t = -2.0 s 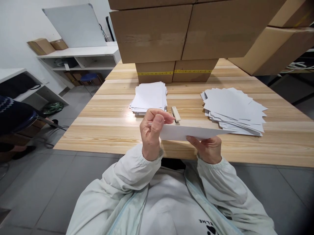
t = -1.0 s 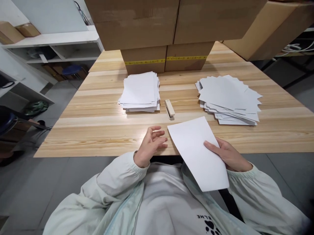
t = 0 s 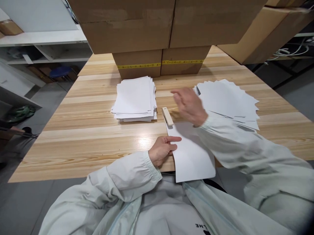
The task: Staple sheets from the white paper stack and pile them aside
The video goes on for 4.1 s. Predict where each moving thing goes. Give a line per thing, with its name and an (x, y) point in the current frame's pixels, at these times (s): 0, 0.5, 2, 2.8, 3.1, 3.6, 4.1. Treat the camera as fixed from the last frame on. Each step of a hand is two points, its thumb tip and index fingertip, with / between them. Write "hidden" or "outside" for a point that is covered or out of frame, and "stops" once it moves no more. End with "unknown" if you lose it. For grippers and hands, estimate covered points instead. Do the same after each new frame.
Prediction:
set of white paper sheets: (191, 150) (188, 155) (214, 92) stops
set of white paper sheets: (134, 96) (134, 96) (134, 96) (134, 92) (134, 92) (141, 97) (143, 107)
left hand: (178, 149)/(183, 140) (176, 148)/(181, 140) (143, 112)/(142, 102) (135, 106)/(135, 99) (132, 104)/(136, 105) (135, 107)/(134, 102) (136, 106)/(130, 94)
right hand: (175, 96)/(170, 95) (151, 108)/(149, 104) (196, 89)/(194, 87) (147, 101)/(145, 102) (146, 99)/(144, 102) (149, 92)/(150, 95) (145, 99)/(144, 97)

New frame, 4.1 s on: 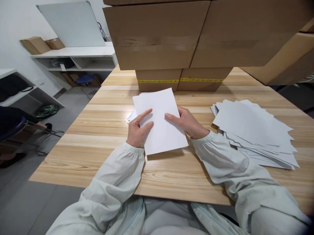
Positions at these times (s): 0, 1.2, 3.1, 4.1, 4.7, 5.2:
set of white paper sheets: (160, 121) (157, 130) (153, 117) (184, 141) (194, 149) (195, 148)
left hand: (156, 122)/(150, 109) (155, 120)/(153, 118) (133, 111)/(141, 105) (168, 142)/(167, 137) (182, 153)/(177, 145) (180, 151)/(177, 146)
right hand: (165, 116)/(163, 113) (156, 132)/(157, 104) (199, 93)/(189, 103) (190, 150)/(187, 148) (198, 153)/(196, 151) (201, 154)/(200, 156)

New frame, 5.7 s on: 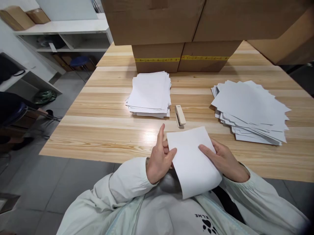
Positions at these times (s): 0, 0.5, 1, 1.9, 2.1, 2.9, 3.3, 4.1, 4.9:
set of white paper sheets: (193, 161) (206, 152) (206, 151) (202, 156) (200, 160) (245, 100) (239, 97) stops
right hand: (200, 144)/(197, 142) (212, 136)/(209, 139) (219, 125)/(221, 117) (171, 100)/(168, 94) (196, 101)/(195, 89) (241, 105)/(265, 97) (238, 84)/(249, 72) (162, 107)/(161, 101) (159, 92)/(162, 101)

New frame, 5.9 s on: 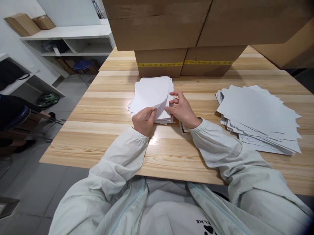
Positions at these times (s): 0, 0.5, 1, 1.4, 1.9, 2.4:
set of white paper sheets: (152, 95) (158, 99) (166, 103) (162, 108) (161, 108) (178, 121)
left hand: (155, 109)/(156, 112) (163, 118)/(163, 113) (133, 93)/(144, 97) (147, 102)/(150, 102) (148, 102)/(151, 104) (157, 107)/(165, 112)
right hand: (165, 109)/(168, 97) (165, 103)/(169, 104) (180, 112)/(181, 110) (224, 102)/(222, 101) (215, 110)/(216, 108) (188, 122)/(188, 123)

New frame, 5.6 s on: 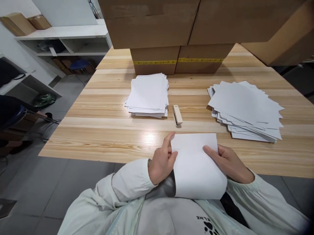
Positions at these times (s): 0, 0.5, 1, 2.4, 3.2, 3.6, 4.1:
set of white paper sheets: (198, 164) (202, 148) (202, 147) (194, 149) (236, 99) stops
left hand: (177, 153)/(174, 134) (179, 142)/(185, 140) (177, 137)/(184, 135) (172, 139)/(173, 144) (155, 109)/(156, 102) (154, 106)/(154, 102) (151, 102)/(150, 106)
right hand: (202, 146)/(208, 158) (204, 132)/(205, 138) (210, 122)/(211, 116) (214, 136)/(210, 130) unknown

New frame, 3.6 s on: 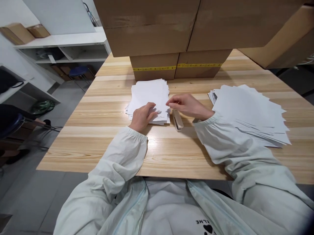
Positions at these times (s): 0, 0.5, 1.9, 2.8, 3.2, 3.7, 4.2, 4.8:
set of white paper sheets: (149, 95) (148, 95) (148, 96) (148, 96) (148, 96) (147, 97) (154, 98) (152, 103)
left hand: (156, 113)/(155, 108) (153, 109)/(152, 113) (155, 109)/(153, 114) (146, 107)/(146, 107) (157, 118)/(157, 110) (154, 111)/(154, 113) (163, 122)/(168, 119) (142, 102)/(129, 89)
right hand: (169, 105)/(167, 107) (159, 107)/(163, 114) (157, 110)/(158, 112) (158, 112)/(157, 111) (160, 113)/(155, 108) (160, 112)/(157, 105) (162, 100)/(164, 101) (160, 101)/(168, 76)

